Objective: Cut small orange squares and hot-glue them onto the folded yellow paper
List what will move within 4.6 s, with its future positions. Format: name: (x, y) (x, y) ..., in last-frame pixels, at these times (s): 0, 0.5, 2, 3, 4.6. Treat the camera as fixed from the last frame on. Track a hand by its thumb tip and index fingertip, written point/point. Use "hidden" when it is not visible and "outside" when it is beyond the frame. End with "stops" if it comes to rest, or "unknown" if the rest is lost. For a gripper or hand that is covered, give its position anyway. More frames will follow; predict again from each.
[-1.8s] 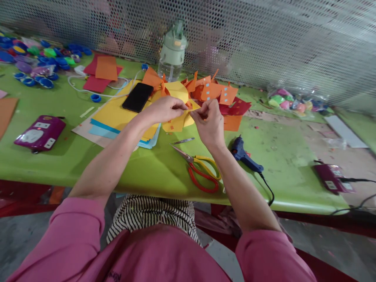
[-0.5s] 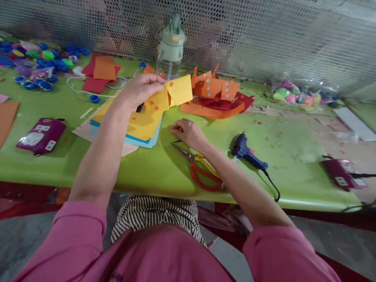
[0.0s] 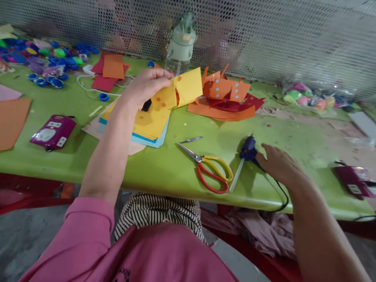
folded yellow paper with orange squares: (176, 91) (187, 110) (200, 121) (192, 116) (193, 118)
blue hot glue gun: (251, 151) (284, 145) (254, 111) (235, 141) (236, 141)
left hand: (172, 83)/(174, 83) (184, 102)/(186, 102) (203, 112)/(204, 111) (195, 108)/(196, 106) (197, 111)/(197, 110)
right hand: (250, 151)/(252, 147) (267, 147)/(268, 148) (220, 116)/(227, 110) (214, 143)/(217, 149) (213, 142)/(214, 149)

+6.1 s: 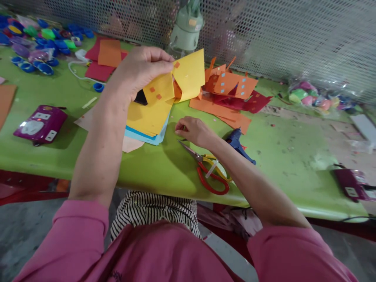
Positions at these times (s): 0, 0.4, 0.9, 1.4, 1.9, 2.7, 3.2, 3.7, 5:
folded yellow paper with orange squares: (175, 79) (177, 83) (184, 94) (190, 106) (191, 107) (193, 108) (191, 104) (182, 75) (172, 126)
blue hot glue gun: (237, 144) (237, 144) (237, 144) (237, 144) (237, 144) hidden hidden hidden (246, 161)
small orange paper square: hidden hidden hidden hidden hidden hidden (200, 103) (192, 69) (180, 124)
left hand: (182, 66)/(175, 65) (179, 71)/(177, 67) (185, 85)/(185, 84) (193, 95)/(193, 94) (192, 95)/(194, 94) (195, 98)/(195, 98) (193, 95)/(193, 95) (182, 69)/(181, 68) (171, 116)/(171, 116)
right hand: (178, 132)/(176, 133) (181, 132)/(179, 132) (191, 125)/(193, 124) (202, 108)/(202, 109) (204, 104)/(203, 105) (205, 105)/(213, 106) (216, 111)/(221, 122) (213, 127)/(216, 136) (222, 167)/(225, 150)

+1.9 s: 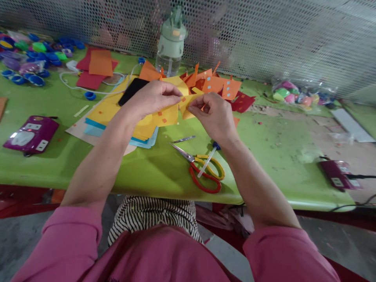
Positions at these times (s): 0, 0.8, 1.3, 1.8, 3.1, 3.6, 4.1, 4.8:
folded yellow paper with orange squares: (179, 110) (180, 111) (179, 107) (167, 81) (162, 129) (168, 129) stops
blue hot glue gun: (217, 145) hidden hidden hidden (230, 158) (228, 161) (225, 160) (218, 159)
small orange paper square: hidden hidden (187, 105) (176, 75) (169, 126) (178, 128) stops
left hand: (178, 99)/(181, 97) (181, 101)/(182, 101) (179, 98)/(180, 99) (166, 76)/(165, 74) (160, 119)/(161, 119) (171, 119)/(169, 118) stops
right hand: (190, 106)/(190, 108) (191, 107)/(198, 108) (202, 112)/(208, 123) (201, 127)/(204, 136) (210, 165)/(212, 149) (207, 168)/(213, 141) (205, 164)/(211, 141) (202, 162)/(207, 141)

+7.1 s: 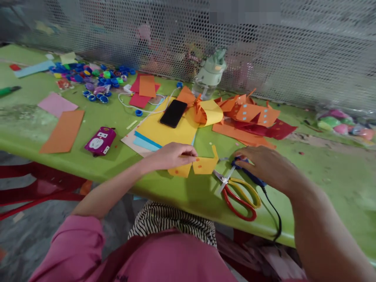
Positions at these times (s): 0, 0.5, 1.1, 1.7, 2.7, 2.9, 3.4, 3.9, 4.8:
folded yellow paper with orange squares: (193, 166) (199, 194) (190, 197) (171, 188) (135, 144) (171, 151) (217, 167) stops
blue hot glue gun: (247, 168) (244, 159) stops
small orange paper square: (198, 166) (204, 195) (192, 197) (171, 189) (142, 143) (179, 152) (226, 165) (224, 165) (229, 167)
left hand: (196, 159)/(196, 160) (201, 184)/(201, 186) (186, 186)/(190, 186) (164, 175)/(170, 179) (129, 138)/(133, 138) (171, 144)/(170, 145) (223, 157)/(214, 157) (220, 157)/(213, 157) (224, 159)/(215, 158)
right hand: (234, 159)/(233, 159) (214, 142)/(209, 144) (152, 130)/(150, 132) (124, 139)/(126, 141) (152, 146)/(159, 146) (184, 157)/(190, 152) (233, 175)/(227, 166) (230, 175)/(231, 173) (234, 171)/(232, 174)

